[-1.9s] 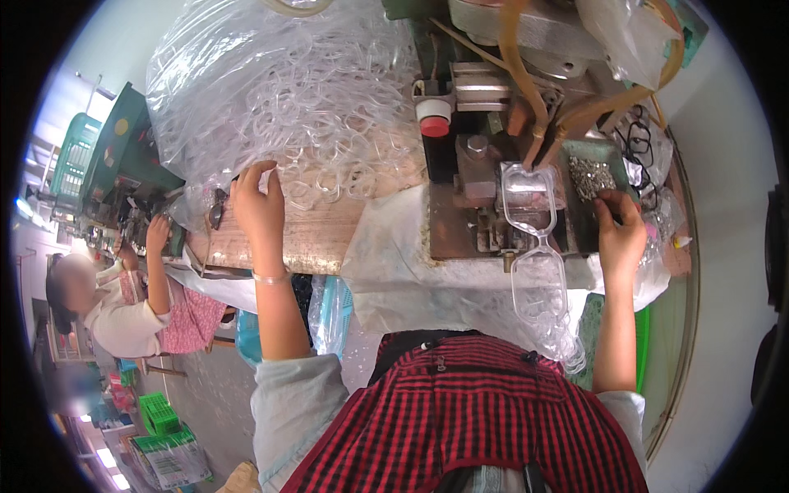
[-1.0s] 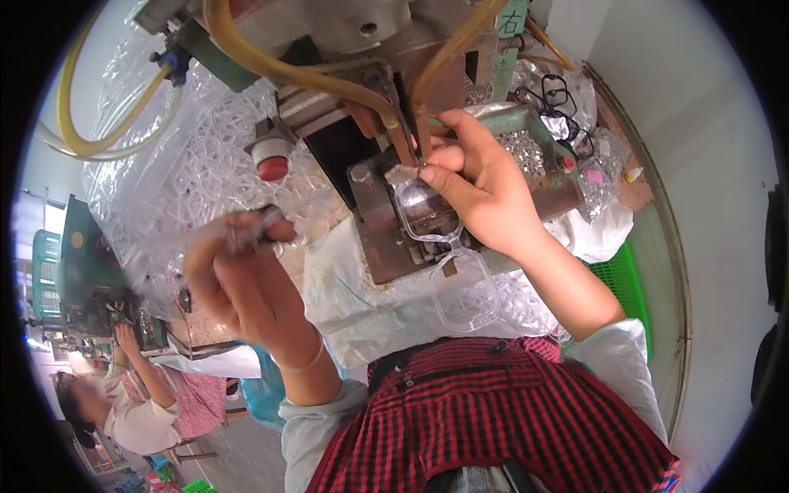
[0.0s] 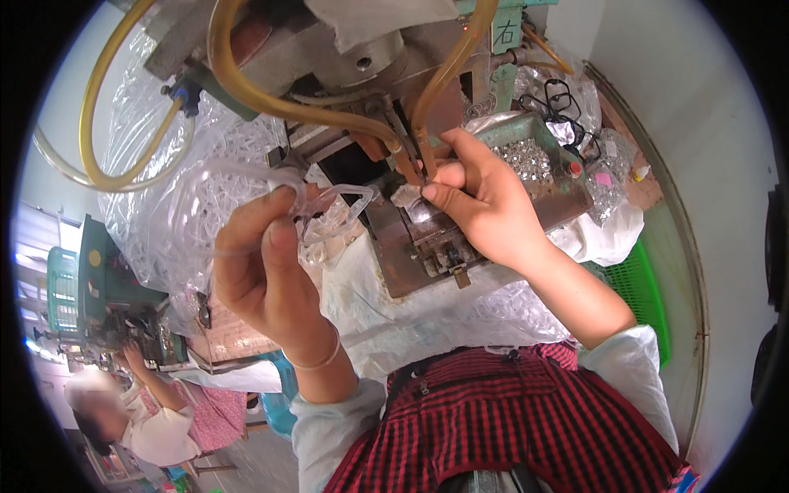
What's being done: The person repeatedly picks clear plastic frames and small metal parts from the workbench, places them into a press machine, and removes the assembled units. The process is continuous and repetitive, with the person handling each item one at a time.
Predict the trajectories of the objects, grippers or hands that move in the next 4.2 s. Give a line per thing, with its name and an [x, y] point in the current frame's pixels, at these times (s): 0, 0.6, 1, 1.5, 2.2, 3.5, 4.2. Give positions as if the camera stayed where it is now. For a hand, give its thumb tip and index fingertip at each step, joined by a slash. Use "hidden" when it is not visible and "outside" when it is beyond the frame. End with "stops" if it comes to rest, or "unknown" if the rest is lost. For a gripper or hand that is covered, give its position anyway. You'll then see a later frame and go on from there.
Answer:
clear plastic eyeglass frame: [293, 205] [462, 256] [461, 258] [463, 257] [463, 257] hidden hidden
clear plastic eyeglass frame: hidden hidden hidden hidden [249, 267] [417, 271] [460, 257]
left hand: [268, 223]/[266, 197] [458, 274]/[470, 267] [454, 276]/[469, 263] [230, 254]/[222, 255] [264, 247]/[261, 254] [412, 280]/[412, 273] [459, 273]/[476, 261]
right hand: [426, 191]/[426, 135] [529, 144]/[533, 99] [545, 195]/[548, 182] [538, 176]/[540, 168] [453, 184]/[455, 151] [459, 219]/[445, 152] [550, 194]/[556, 183]

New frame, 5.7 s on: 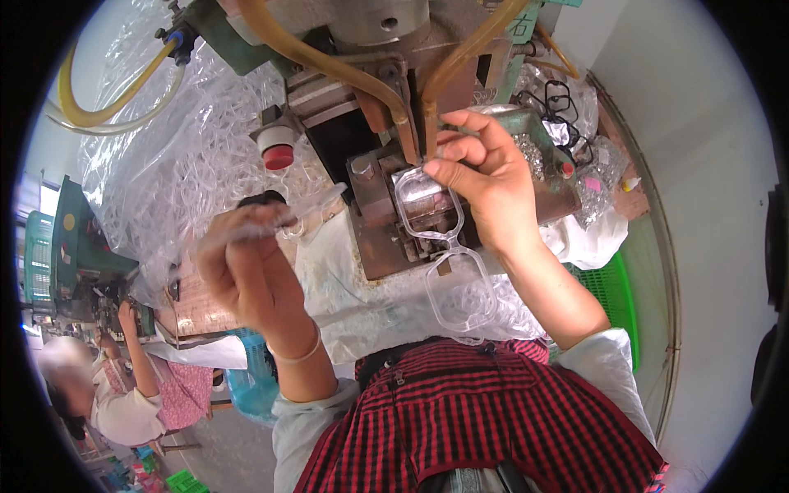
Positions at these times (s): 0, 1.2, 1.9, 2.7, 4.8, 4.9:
clear plastic eyeglass frame: [274, 223] [290, 168] [246, 219] [452, 244] stops
clear plastic eyeglass frame: hidden hidden hidden hidden [240, 263] [318, 325]
left hand: [233, 243]/[239, 218] [272, 180]/[268, 156] [214, 262]/[214, 213] [444, 263]/[460, 254] [222, 271]/[232, 258] [309, 346]/[307, 337]
right hand: [429, 166]/[445, 118] [518, 186]/[525, 180] [429, 168]/[430, 154] [530, 195]/[517, 172] [432, 164]/[439, 118] [438, 201]/[451, 140]

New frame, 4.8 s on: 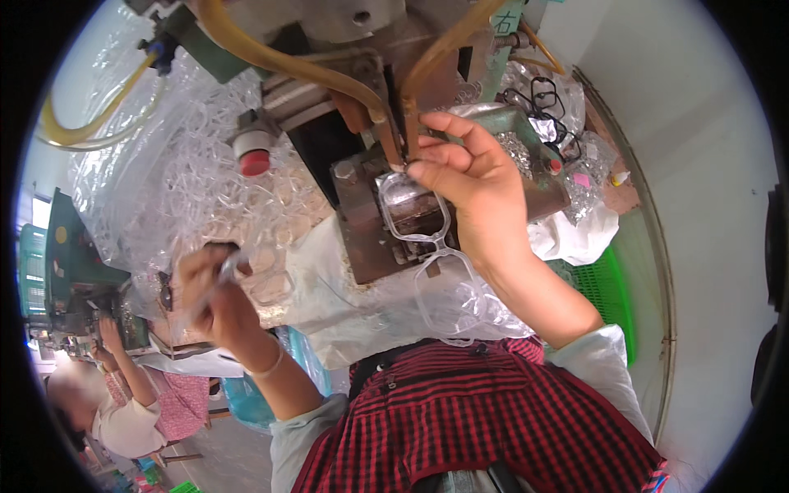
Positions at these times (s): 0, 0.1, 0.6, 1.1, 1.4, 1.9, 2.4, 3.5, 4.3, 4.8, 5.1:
clear plastic eyeglass frame: [436, 248] [436, 248] [436, 248] [426, 250] [401, 444] hidden hidden hidden hidden hidden hidden
clear plastic eyeglass frame: [228, 274] [307, 335] [436, 247] [437, 248] [437, 248] [437, 248] [437, 248] hidden hidden hidden hidden
clear plastic eyeglass frame: hidden hidden hidden hidden hidden [286, 226] [185, 285] [429, 248] [436, 245] stops
clear plastic eyeglass frame: hidden hidden hidden hidden hidden hidden hidden hidden hidden [294, 242] [288, 326]
left hand: [211, 283]/[220, 270] [298, 356]/[296, 348] [436, 266]/[452, 251] [428, 271]/[389, 255] [399, 365]/[424, 360] [268, 217]/[271, 207] [196, 236]/[213, 215] [413, 242]/[460, 254] [254, 202]/[255, 188] [229, 233]/[252, 202] [252, 283]/[305, 293]
right hand: [416, 168]/[422, 120] [423, 206]/[435, 143] [548, 145]/[549, 130] [513, 188]/[519, 184] [514, 167]/[512, 159] [486, 191]/[486, 181] [404, 170]/[418, 118] [503, 179]/[509, 171] [534, 197]/[533, 188] [416, 172]/[433, 132] [422, 186]/[432, 132]

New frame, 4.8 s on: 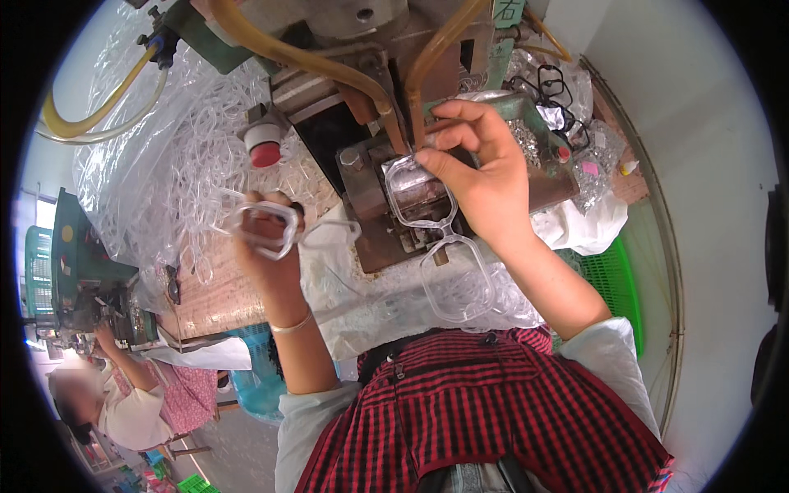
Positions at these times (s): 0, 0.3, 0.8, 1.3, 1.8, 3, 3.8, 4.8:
clear plastic eyeglass frame: [444, 233] [444, 233] [444, 233] [454, 290] [390, 324] hidden hidden hidden
clear plastic eyeglass frame: [300, 232] [290, 313] [465, 308] [440, 233] [440, 233] [440, 233] hidden hidden
clear plastic eyeglass frame: hidden hidden hidden hidden hidden [199, 198] [197, 267] [230, 258]
left hand: [234, 224]/[257, 193] [254, 269]/[307, 279] [432, 212]/[472, 223] [478, 328]/[476, 289] [376, 288]/[380, 287] [164, 173]/[238, 168] [152, 265]/[202, 177] [196, 249]/[239, 222]
right hand: [421, 158]/[437, 118] [426, 171]/[435, 117] [561, 132]/[560, 121] [527, 168]/[535, 167] [525, 158]/[527, 150] [411, 156]/[412, 106] [458, 172]/[456, 147] [515, 139]/[512, 134]

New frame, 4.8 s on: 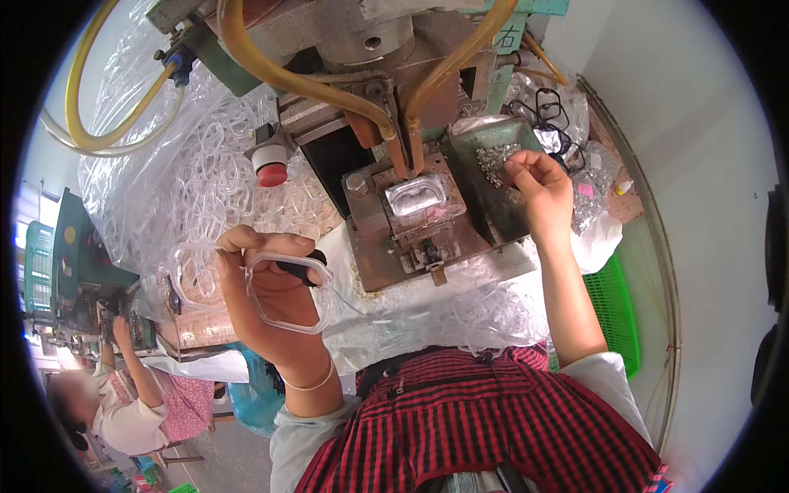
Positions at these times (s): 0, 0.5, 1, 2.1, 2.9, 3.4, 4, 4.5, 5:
clear plastic eyeglass frame: [240, 274] [224, 217] [246, 251] [447, 254] [447, 254] [447, 254] [447, 254] hidden hidden
clear plastic eyeglass frame: hidden hidden hidden hidden [260, 237] [244, 241] [287, 241] [429, 252] [443, 237]
left hand: [208, 263]/[250, 239] [201, 184]/[250, 150] [240, 234]/[289, 209] [368, 295]/[363, 283] [252, 215]/[258, 213] [240, 241]/[240, 208] [270, 255]/[290, 226] [413, 271]/[423, 264] [458, 269]/[459, 261]
right hand: [513, 164]/[510, 159] [414, 189]/[424, 139] [433, 212]/[420, 144] [527, 183]/[526, 171] [515, 197]/[517, 183] [420, 185]/[434, 135] [425, 184]/[439, 133] [501, 235]/[491, 177] [546, 161]/[546, 147]

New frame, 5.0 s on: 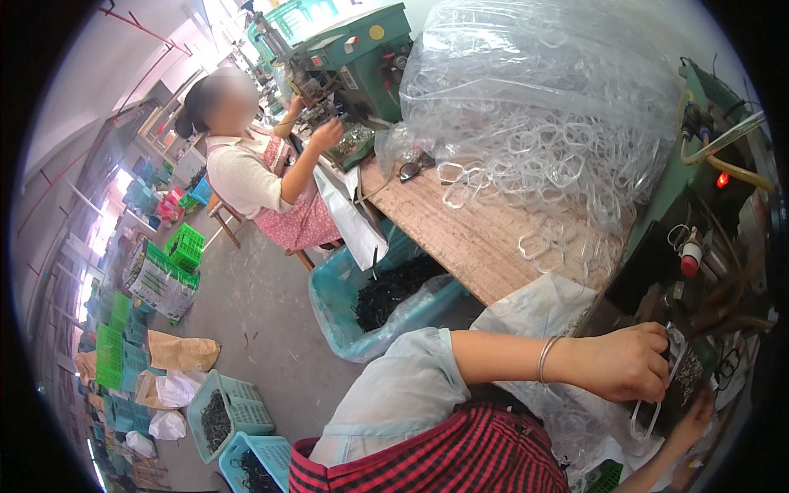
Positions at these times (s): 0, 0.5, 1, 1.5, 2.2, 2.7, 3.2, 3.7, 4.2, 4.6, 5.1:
clear plastic eyeglass frame: hidden hidden hidden [515, 203] [471, 299] [609, 291] [693, 284] [651, 386] stops
left hand: [643, 403]/[646, 399] [634, 409]/[642, 402] [541, 208]/[525, 205] [532, 206]/[525, 202] [440, 243]/[461, 253] [603, 274]/[616, 270] [679, 282]/[690, 271] [631, 391]/[646, 397] [578, 323]/[604, 306] [607, 267]/[599, 257] [568, 212]/[573, 218]
right hand: [698, 397]/[705, 388] [680, 388]/[691, 384] [687, 385]/[691, 384] [669, 398]/[674, 397] [700, 431]/[706, 427] [676, 342]/[703, 329] [681, 343]/[705, 320] [710, 398]/[727, 388] [672, 412]/[676, 408] [676, 386]/[681, 381] [677, 379]/[692, 368]

